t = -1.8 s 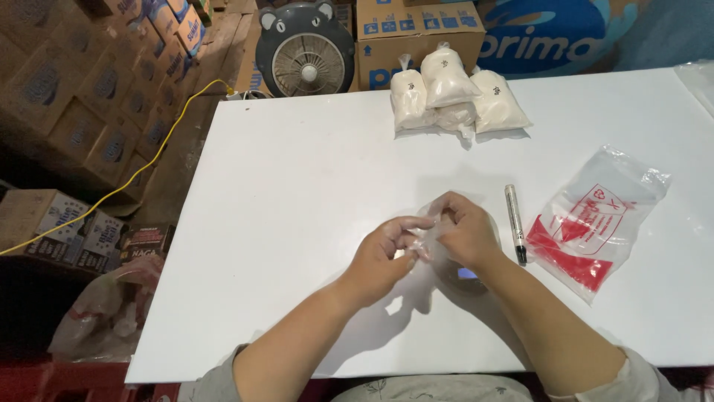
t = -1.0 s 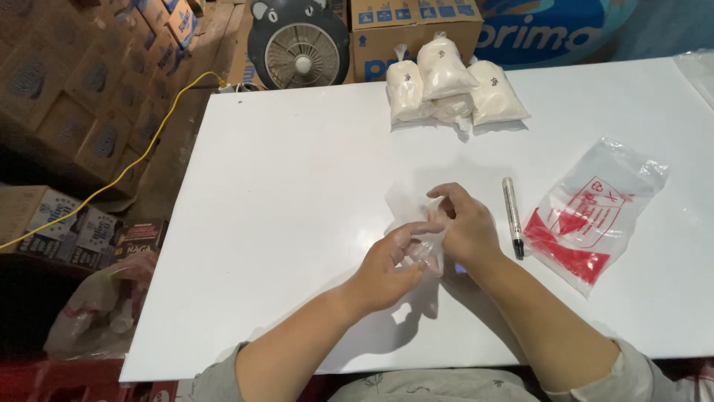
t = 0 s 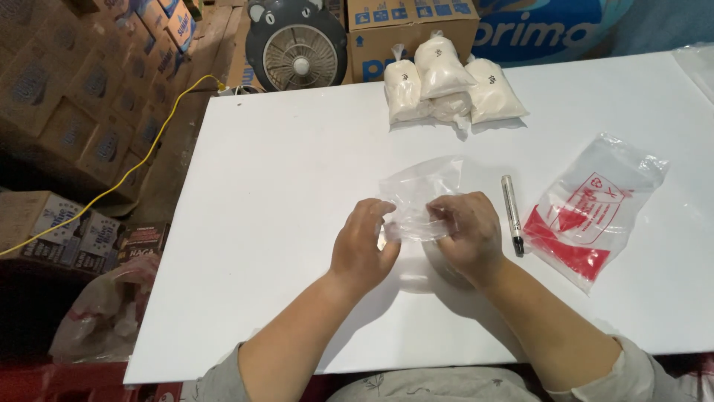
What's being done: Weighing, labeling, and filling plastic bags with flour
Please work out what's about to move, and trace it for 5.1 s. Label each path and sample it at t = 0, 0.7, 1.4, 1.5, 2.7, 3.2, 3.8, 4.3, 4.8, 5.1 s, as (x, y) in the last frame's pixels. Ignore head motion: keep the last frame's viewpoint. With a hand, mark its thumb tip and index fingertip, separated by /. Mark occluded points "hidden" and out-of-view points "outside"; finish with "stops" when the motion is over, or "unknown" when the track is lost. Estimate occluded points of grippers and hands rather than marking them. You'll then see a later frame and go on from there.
small clear plastic bag: (419, 203) (409, 224) (399, 203) (400, 210) outside outside outside outside outside outside
left hand: (392, 228)/(393, 207) (408, 238)/(406, 232) (414, 244)/(411, 245) (419, 249)/(415, 251) outside outside outside outside outside outside
right hand: (434, 216)/(431, 207) (433, 223)/(421, 198) (388, 253)/(383, 220) (388, 249)/(384, 211) outside outside outside outside outside outside

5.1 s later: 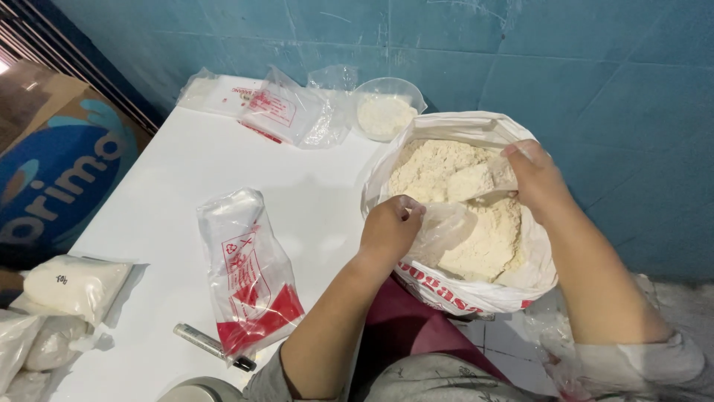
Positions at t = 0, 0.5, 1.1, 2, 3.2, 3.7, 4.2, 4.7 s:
small clear plastic bag: (444, 229) (422, 235) (433, 226) (435, 226) (437, 225) (437, 227) (431, 232) (436, 229)
clear plastic flour scoop: (482, 181) (433, 208) (470, 190) (485, 187) (458, 174) (464, 171) (436, 204) (499, 163)
right hand: (509, 148)/(507, 154) (429, 210)/(435, 192) (473, 167)/(482, 155) (519, 159)/(513, 161) (450, 156)/(465, 141) (479, 142)/(483, 150) (431, 199)/(432, 190) (507, 142)/(524, 134)

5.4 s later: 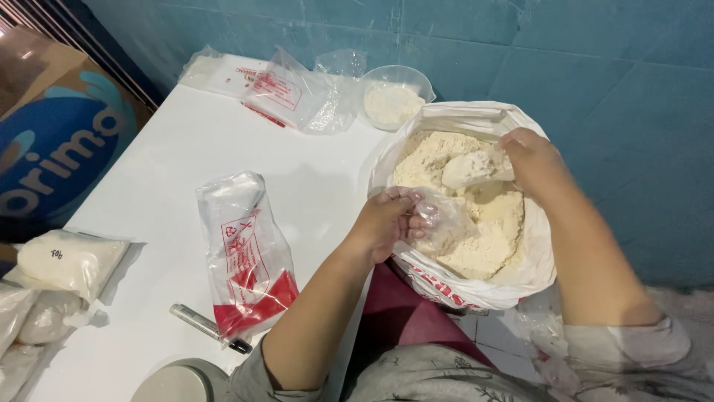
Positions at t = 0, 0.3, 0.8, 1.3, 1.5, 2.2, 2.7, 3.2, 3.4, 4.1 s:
clear plastic flour scoop: (477, 169) (455, 193) (443, 185) (447, 150) (463, 175) (435, 186) (483, 140) (464, 167) (464, 163) (438, 187)
left hand: (418, 197)/(420, 198) (420, 198)/(422, 198) (412, 194)/(414, 196) (410, 198)/(415, 200) (413, 201)/(419, 196) (419, 198)/(421, 181) (411, 192)/(409, 188) stops
right hand: (506, 145)/(499, 147) (463, 172)/(463, 172) (439, 180)/(444, 156) (440, 146)/(451, 135) (463, 144)/(468, 140) (431, 175)/(433, 163) (494, 111)/(504, 104) (473, 155)/(474, 155) (490, 151)/(483, 148) (443, 166)/(455, 164)

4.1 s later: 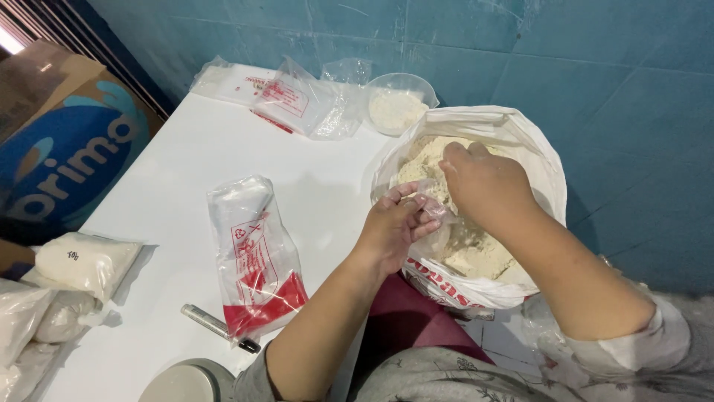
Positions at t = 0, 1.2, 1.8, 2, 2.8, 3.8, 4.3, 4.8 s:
small clear plastic bag: (435, 221) (442, 215) (445, 213) (449, 214) (442, 215) stops
clear plastic flour scoop: (443, 188) (469, 183) (484, 165) (477, 166) (504, 156) (480, 155) (448, 163) (469, 181)
left hand: (422, 198)/(418, 189) (415, 193)/(412, 180) (412, 193)/(413, 184) (413, 193)/(416, 184) (416, 196)/(410, 170) (424, 184)/(414, 157) (416, 177)/(410, 151) (415, 181)/(410, 155)
right hand: (448, 167)/(460, 165) (467, 170)/(481, 162) (505, 141)/(506, 141) (500, 130)/(499, 130) (507, 135)/(531, 128) (504, 113)/(504, 113) (440, 156)/(447, 136) (463, 164)/(466, 168)

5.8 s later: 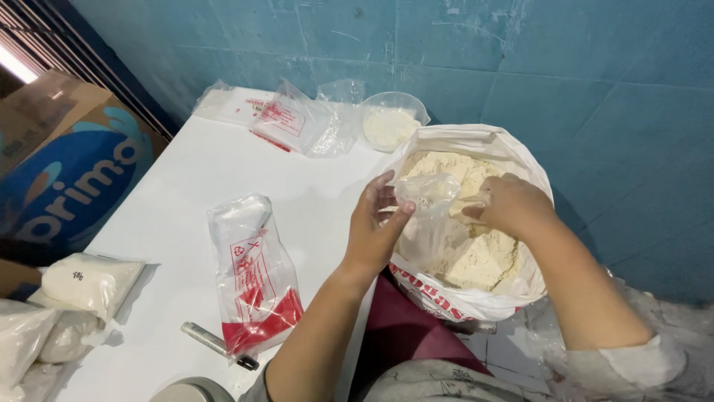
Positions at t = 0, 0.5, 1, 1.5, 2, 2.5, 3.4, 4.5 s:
clear plastic flour scoop: (471, 204) (474, 201) (483, 205) (476, 208) (485, 193) (484, 167) (472, 161) (482, 181)
left hand: (414, 204)/(390, 174) (448, 244)/(424, 192) (440, 239)/(422, 191) (446, 242)/(418, 187) (443, 231)/(412, 182) (430, 223)/(413, 182) (427, 222)/(414, 182) (418, 221)/(408, 182)
right hand: (480, 212)/(486, 194) (466, 210)/(479, 196) (497, 219)/(506, 193) (478, 203)/(487, 203) (501, 176)/(499, 177) (516, 139)/(501, 144) (473, 189)/(468, 135) (510, 155)/(507, 160)

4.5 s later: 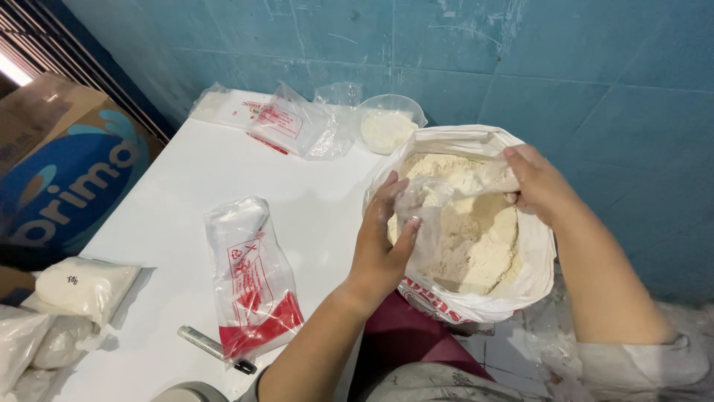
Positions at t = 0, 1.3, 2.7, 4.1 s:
small clear plastic bag: (426, 229) (424, 222) (453, 235) (507, 165)
clear plastic flour scoop: (480, 180) (464, 186) hidden hidden
left hand: (417, 221)/(405, 182) (417, 216)/(393, 180) (438, 202)/(445, 194) (434, 234)/(444, 219)
right hand: (507, 154)/(504, 159) (448, 169)/(448, 176) (407, 259)/(445, 222) (624, 54)/(579, 92)

